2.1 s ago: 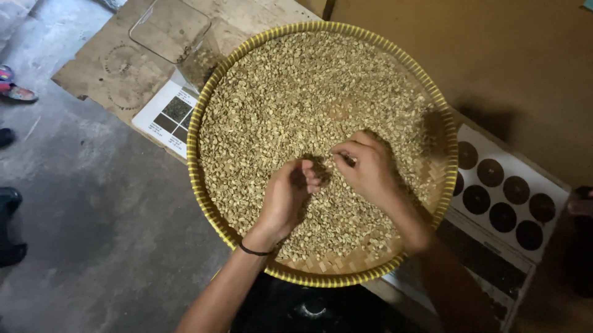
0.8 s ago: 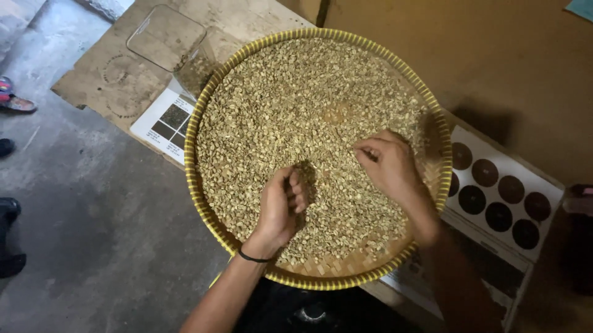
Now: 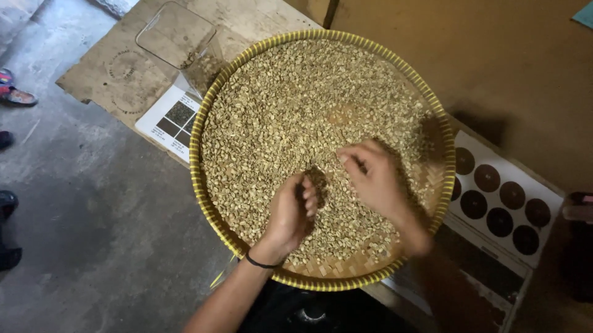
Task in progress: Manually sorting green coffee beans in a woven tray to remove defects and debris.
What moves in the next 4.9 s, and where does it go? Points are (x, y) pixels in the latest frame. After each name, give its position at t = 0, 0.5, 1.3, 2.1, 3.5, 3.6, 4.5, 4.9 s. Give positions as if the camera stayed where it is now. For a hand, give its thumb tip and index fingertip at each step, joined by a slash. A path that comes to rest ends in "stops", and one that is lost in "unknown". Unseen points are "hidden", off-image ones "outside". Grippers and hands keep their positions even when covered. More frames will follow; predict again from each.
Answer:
handful of defective coffee beans: (301, 196) (286, 189) (290, 189) (289, 158) (314, 123) (315, 123) (300, 119) (269, 111)
left hand: (300, 173)/(307, 184) (286, 167)/(289, 182) (293, 161)/(294, 177) (286, 136)/(293, 148) (314, 100)/(325, 107) (312, 99)/(330, 108) (298, 97)/(305, 104) (262, 83)/(268, 94)
right hand: (345, 162)/(338, 157) (327, 128)/(327, 125) (349, 121)/(345, 115) (352, 98)/(350, 93) (346, 114)/(344, 111) (340, 120)/(334, 116) (353, 111)/(349, 94) (325, 194)/(307, 181)

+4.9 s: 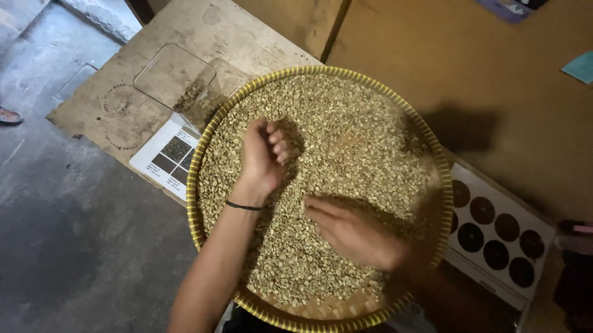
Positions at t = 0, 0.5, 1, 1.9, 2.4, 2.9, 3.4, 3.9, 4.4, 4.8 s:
handful of defective coffee beans: (269, 144) (273, 149) (278, 153) (308, 154) (302, 154) (302, 154) (303, 156) (310, 157) hidden hidden
left hand: (263, 119)/(268, 129) (271, 125)/(273, 135) (278, 129)/(279, 139) (308, 135)/(316, 142) (302, 135)/(308, 140) (303, 135)/(310, 141) (302, 135)/(310, 144) (312, 135)/(322, 142) (219, 67)/(232, 83) (191, 63)/(187, 84)
right hand: (321, 226)/(302, 213) (375, 130)/(373, 126) (358, 128)/(357, 123) (361, 137)/(361, 134) (356, 156)/(356, 151) (345, 185)/(342, 179) (339, 184)/(341, 183) (331, 165)/(331, 158) (318, 164)/(310, 154) (310, 197)/(300, 186)

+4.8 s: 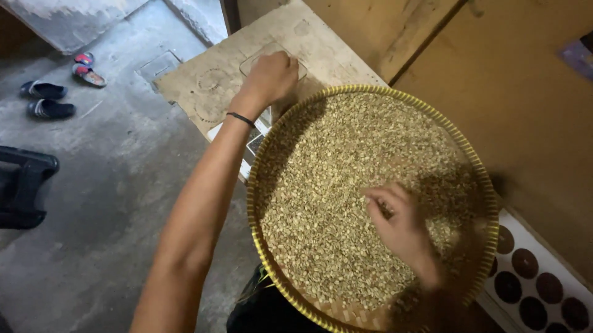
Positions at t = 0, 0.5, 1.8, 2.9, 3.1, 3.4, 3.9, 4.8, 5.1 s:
left hand: (293, 61)/(281, 79) (320, 76)/(293, 66) (345, 266)/(347, 229) (346, 237)/(355, 225) (325, 205)/(345, 207) (318, 200)/(350, 203) (315, 200)/(345, 202) (314, 199)/(344, 202) (314, 195)/(341, 196)
right hand: (370, 206)/(362, 193) (317, 282)/(303, 271) (434, 180)/(423, 171) (363, 193)/(363, 190) (343, 228)/(343, 222) (357, 202)/(354, 202) (359, 183)/(360, 178) (353, 179)/(354, 178) (360, 179)/(359, 174)

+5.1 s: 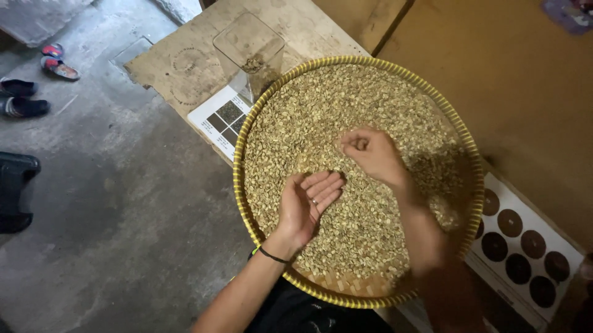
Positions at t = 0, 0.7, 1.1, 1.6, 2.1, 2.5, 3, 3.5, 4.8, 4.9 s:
handful of defective coffee beans: hidden (341, 172) (322, 176) (283, 188) (279, 195) (280, 197) (288, 201) hidden hidden hidden
left hand: (299, 173)/(328, 171) (318, 140)/(361, 140) (317, 152)/(328, 159) (284, 167)/(287, 174) (278, 172)/(285, 180) (279, 175)/(285, 182) (287, 180)/(297, 187) (308, 186)/(330, 188) (290, 187)/(289, 206) (288, 188)/(286, 208)
right hand: (347, 152)/(344, 147) (354, 168)/(350, 162) (371, 163)/(363, 152) (360, 233)/(352, 230) (341, 227)/(339, 220) (322, 212)/(321, 208) (327, 209)/(327, 208) (322, 217)/(315, 210) (318, 220)/(309, 172) (325, 217)/(312, 179)

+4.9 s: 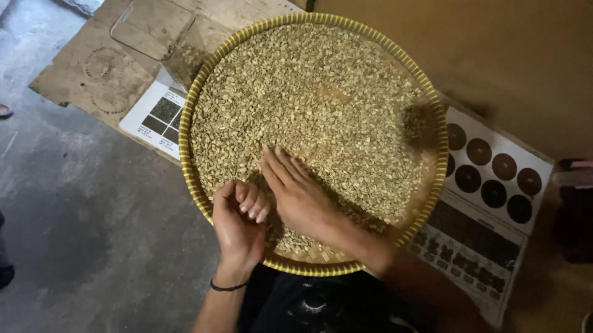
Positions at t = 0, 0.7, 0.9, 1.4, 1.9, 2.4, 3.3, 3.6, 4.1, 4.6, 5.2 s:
handful of defective coffee beans: hidden hidden hidden hidden hidden hidden (232, 204) (221, 207) (223, 204) (223, 204) (215, 205)
left hand: (230, 179)/(235, 201) (226, 178)/(232, 194) (229, 176)/(234, 192) (218, 185)/(224, 202) (220, 182)/(226, 199) (231, 181)/(237, 198) (225, 182)/(229, 195) (208, 184)/(217, 196) (210, 183)/(221, 189) (213, 182)/(223, 190) (203, 184)/(213, 191)
right hand: (286, 196)/(262, 160) (359, 121)/(366, 89) (313, 124)/(320, 96) (266, 198)/(244, 171) (351, 112)/(346, 108) (333, 117)/(337, 113) (273, 145)/(262, 137) (244, 146)/(237, 142) (247, 150)/(243, 145) (249, 150)/(248, 147) (237, 163)/(221, 160)

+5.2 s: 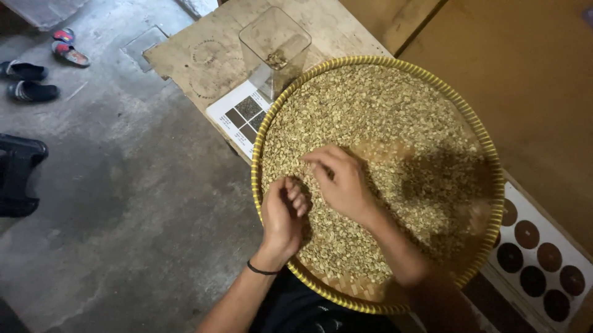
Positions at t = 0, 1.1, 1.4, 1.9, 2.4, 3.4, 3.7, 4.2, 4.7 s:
handful of defective coffee beans: (286, 198) (282, 198) (285, 195) (289, 189) (300, 179) (314, 171) (318, 169) (320, 167) (333, 173)
left hand: (281, 176)/(289, 185) (279, 176)/(283, 195) (282, 172)/(286, 191) (286, 166)/(292, 184) (300, 159)/(305, 173) (324, 149)/(345, 151) (315, 141)/(319, 157) (318, 141)/(322, 159) (324, 141)/(350, 148)
right hand: (315, 167)/(303, 161) (399, 149)/(406, 138) (428, 157)/(424, 147) (366, 144)/(363, 135) (355, 137)/(354, 132) (335, 176)/(332, 171) (403, 120)/(400, 114) (395, 118)/(399, 115) (367, 164)/(366, 164)

